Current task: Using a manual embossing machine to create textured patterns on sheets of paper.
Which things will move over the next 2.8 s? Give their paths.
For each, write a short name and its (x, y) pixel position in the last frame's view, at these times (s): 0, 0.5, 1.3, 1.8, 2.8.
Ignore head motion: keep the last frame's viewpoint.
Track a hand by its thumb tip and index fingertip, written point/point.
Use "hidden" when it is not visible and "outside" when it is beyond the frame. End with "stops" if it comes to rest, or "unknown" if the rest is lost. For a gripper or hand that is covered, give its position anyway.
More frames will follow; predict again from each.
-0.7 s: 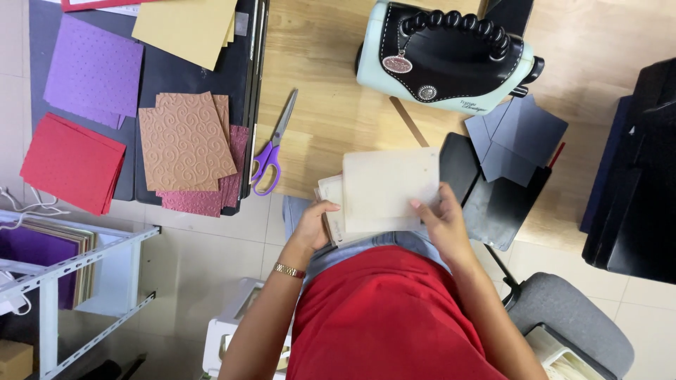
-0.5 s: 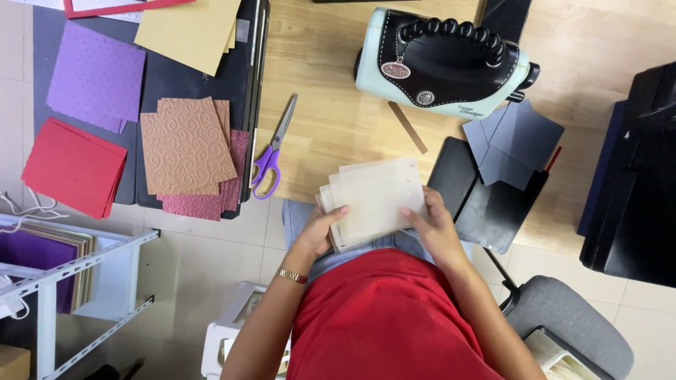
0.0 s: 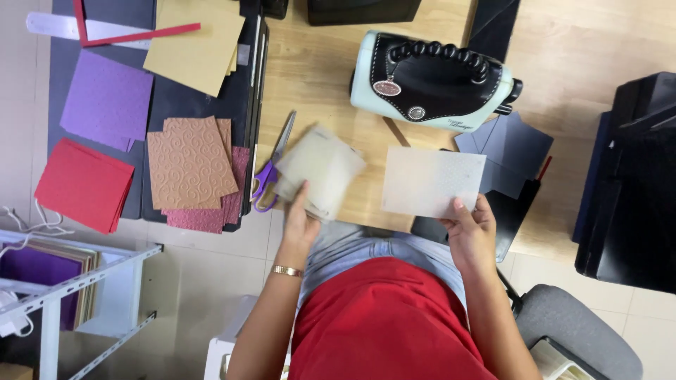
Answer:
translucent white embossing folder: (433, 183) (479, 215) (439, 209) (429, 218) (397, 214)
stack of translucent embossing folders: (319, 172) (290, 138) (290, 132) stops
left hand: (308, 175)/(306, 173) (268, 163)/(268, 173) (437, 207)/(418, 183) (408, 199)/(442, 201) (382, 201)/(397, 193)
right hand: (458, 199)/(459, 191) (523, 213)/(512, 208) (477, 247)/(524, 235) (453, 231)/(462, 219) (514, 156)/(559, 155)

